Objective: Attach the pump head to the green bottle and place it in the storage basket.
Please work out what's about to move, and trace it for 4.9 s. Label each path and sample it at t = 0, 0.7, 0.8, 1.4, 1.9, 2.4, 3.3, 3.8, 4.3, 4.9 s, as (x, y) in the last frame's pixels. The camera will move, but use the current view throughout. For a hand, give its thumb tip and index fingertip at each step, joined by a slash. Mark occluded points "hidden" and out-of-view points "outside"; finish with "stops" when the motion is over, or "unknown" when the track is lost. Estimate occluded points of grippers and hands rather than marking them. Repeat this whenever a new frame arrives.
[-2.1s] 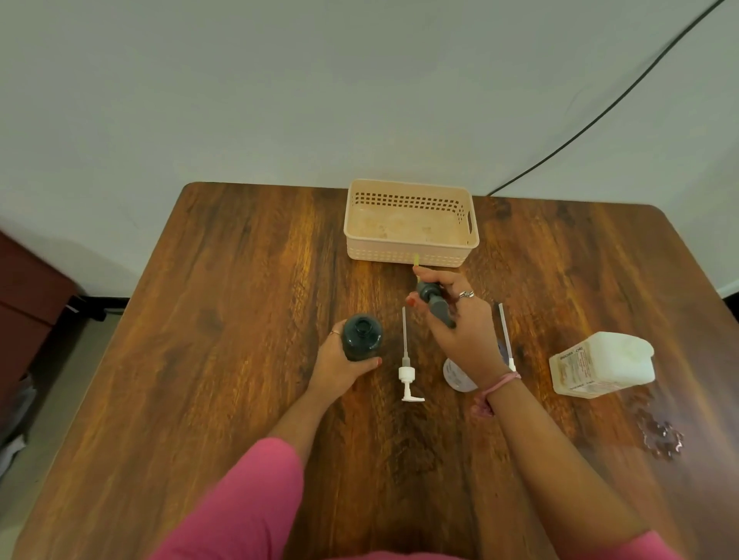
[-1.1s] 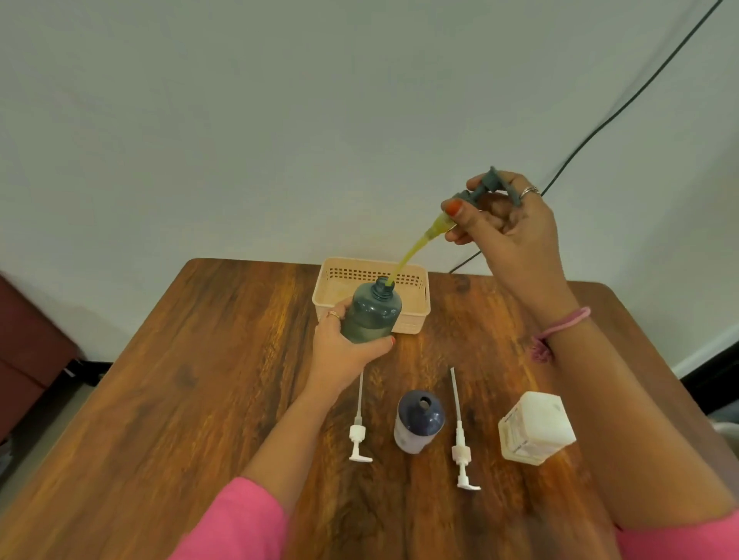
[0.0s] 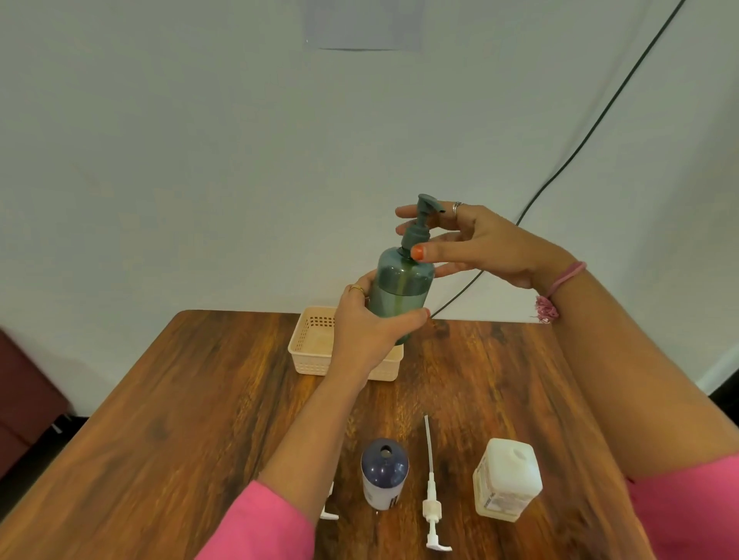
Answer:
green bottle: (400, 290) (395, 291) (395, 290) (380, 287) (366, 287) (359, 288) (344, 292) (321, 290) (318, 317) (325, 336)
dark green pump head: (418, 230) (411, 226) (411, 226) (395, 224) (377, 230) (368, 227) (354, 237) (330, 250) (324, 290) (330, 316)
left hand: (430, 309)/(390, 270) (425, 310)/(383, 271) (425, 309)/(382, 270) (408, 302)/(368, 266) (394, 303)/(355, 267) (385, 302)/(347, 269) (376, 302)/(342, 277) (341, 311)/(315, 279) (259, 342)/(260, 330) (247, 373)/(251, 364)
right hand: (415, 252)/(397, 221) (412, 238)/(397, 228) (397, 238)/(397, 233) (371, 246)/(370, 228) (370, 243)/(362, 225) (349, 242)/(352, 236) (333, 249)/(336, 244) (293, 296)/(328, 271) (303, 319)/(329, 301) (311, 341)/(334, 325)

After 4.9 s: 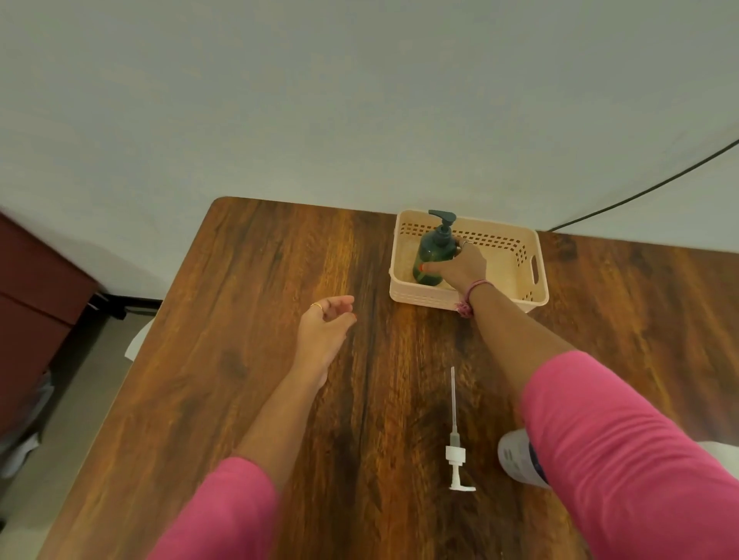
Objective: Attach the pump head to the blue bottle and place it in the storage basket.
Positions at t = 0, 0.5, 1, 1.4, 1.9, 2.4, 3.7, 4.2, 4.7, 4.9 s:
blue bottle with pale label: (522, 457) (522, 457) (522, 457) (522, 457) (536, 444) (561, 438) outside outside outside outside
shorter white pump head: (455, 455) (455, 455) (460, 456) (580, 474) outside outside outside outside outside outside
left hand: (351, 315)/(354, 301) (361, 346)/(364, 329) (404, 440)/(408, 420) (474, 463)/(465, 435) (592, 504)/(535, 425) (629, 490)/(577, 426) outside outside outside outside
right hand: (420, 265)/(446, 242) (445, 315)/(452, 287) (476, 467)/(445, 454) (567, 489)/(561, 470) outside/(723, 396) outside outside outside outside outside

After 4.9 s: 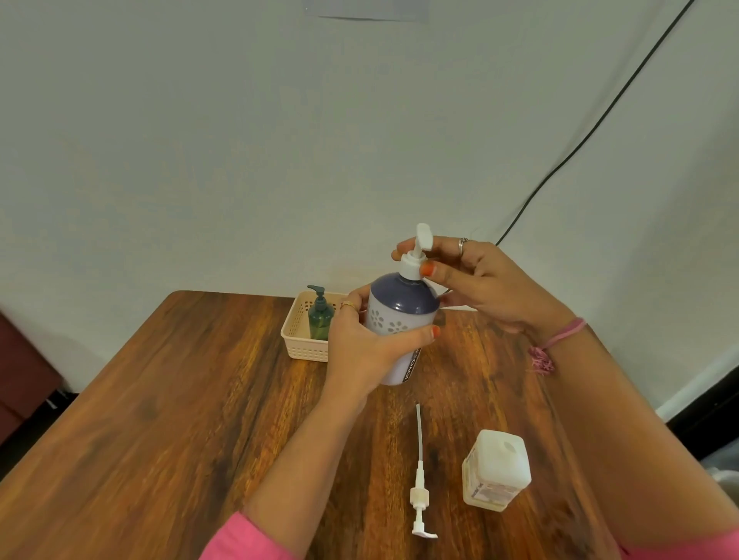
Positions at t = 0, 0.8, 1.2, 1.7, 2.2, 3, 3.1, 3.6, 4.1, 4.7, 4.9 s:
blue bottle with pale label: (401, 322) (394, 315) (383, 319) (365, 319) (354, 315) (350, 309) (350, 307) (348, 307) (350, 309) (354, 304) (360, 294)
shorter white pump head: (412, 266) (405, 258) (395, 264) (381, 262) (370, 259) (362, 256) (359, 257) (360, 255) (360, 257) (370, 263) (373, 261)
left hand: (433, 331)/(385, 285) (429, 321)/(381, 281) (418, 328)/(372, 286) (405, 325)/(350, 286) (397, 322)/(342, 282) (391, 316)/(340, 278) (388, 315)/(337, 276) (388, 317)/(340, 281) (390, 318)/(342, 285) (367, 321)/(355, 275) (364, 312)/(354, 272)
right hand: (424, 264)/(401, 244) (406, 259)/(399, 244) (395, 270)/(389, 247) (368, 271)/(369, 250) (351, 264)/(362, 250) (347, 268)/(358, 253) (356, 266)/(352, 247) (340, 268)/(358, 262) (347, 259)/(347, 256) (361, 315)/(364, 264) (356, 303)/(375, 260)

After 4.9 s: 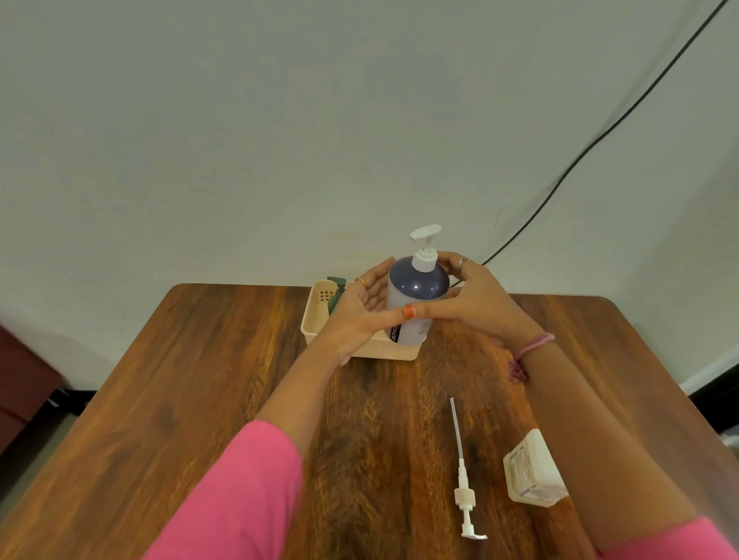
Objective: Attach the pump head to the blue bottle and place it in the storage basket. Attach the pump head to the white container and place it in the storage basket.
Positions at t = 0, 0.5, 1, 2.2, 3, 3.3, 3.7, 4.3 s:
blue bottle with pale label: (415, 299) (402, 298) (385, 310) (402, 322) stops
shorter white pump head: (425, 259) (407, 275) (388, 293) (403, 301) stops
white rectangular container: (533, 471) (533, 471) (533, 471) (533, 471) (538, 463) (502, 443) (489, 418) (505, 412)
longer white pump head: hidden hidden hidden (484, 493) (716, 402) (704, 380) (711, 358) (648, 364)
left hand: (411, 315)/(392, 268) (353, 326)/(352, 313) (341, 343)/(343, 328) (420, 443)/(426, 425) (569, 486)/(531, 420) (534, 461)/(502, 401) (521, 434)/(485, 373) (544, 432)/(509, 365)
right hand: (408, 308)/(420, 254) (388, 307)/(413, 279) (374, 320)/(394, 295) (486, 503)/(456, 480) (681, 384)/(673, 377) (674, 365)/(646, 356) (678, 345)/(648, 321) (610, 356)/(589, 335)

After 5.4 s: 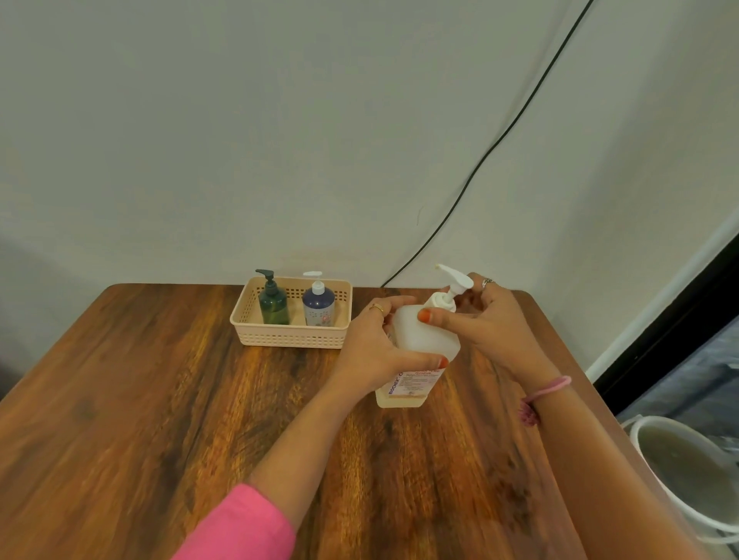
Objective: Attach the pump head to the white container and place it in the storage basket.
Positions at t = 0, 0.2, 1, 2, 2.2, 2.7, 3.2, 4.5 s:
longer white pump head: (441, 304) (440, 304) (450, 295) (452, 298) (456, 296) (451, 294) (448, 299) (449, 289)
left hand: (443, 359)/(411, 297) (444, 358)/(415, 296) (455, 350)/(423, 292) stops
right hand: (428, 315)/(436, 297) (437, 326)/(427, 286) (427, 307)/(442, 285) (445, 317)/(437, 280) (427, 304)/(452, 284) (427, 310)/(443, 283) (423, 310)/(434, 283) (452, 295)/(439, 273)

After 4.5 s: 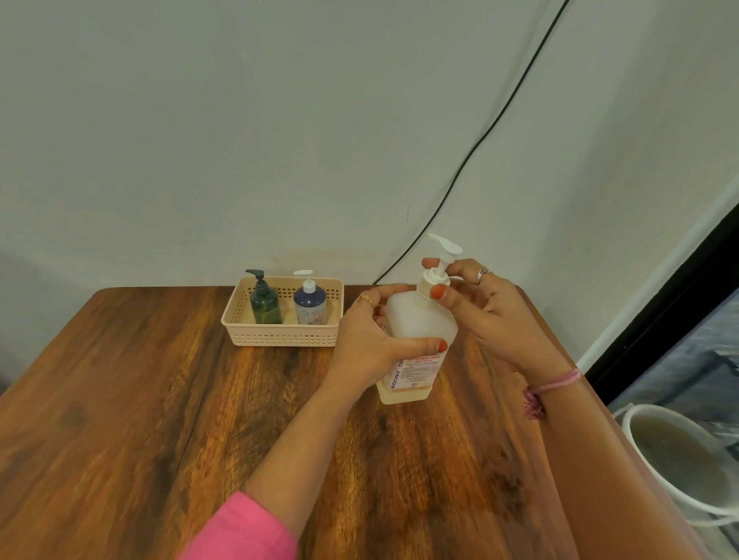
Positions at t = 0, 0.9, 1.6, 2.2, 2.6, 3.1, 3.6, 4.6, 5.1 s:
white rectangular container: (416, 344) (411, 346) (415, 344) (415, 342) (415, 339) (410, 334) (410, 333) (400, 318) (382, 301)
longer white pump head: (434, 282) (431, 288) (436, 290) (436, 287) (433, 283) (429, 280) (428, 280) (410, 277) (385, 278)
left hand: (445, 343)/(409, 286) (441, 346)/(408, 288) (446, 345)/(412, 287) (446, 342)/(413, 286) (443, 339)/(411, 285) (437, 334)/(404, 280) (437, 334)/(404, 281) (418, 319)/(389, 279) (391, 309)/(361, 281)
right hand: (436, 288)/(424, 267) (420, 306)/(429, 284) (427, 304)/(424, 276) (418, 302)/(421, 275) (417, 297)/(420, 270) (424, 294)/(414, 268) (416, 297)/(418, 274) (399, 303)/(408, 278) (383, 302)/(392, 285)

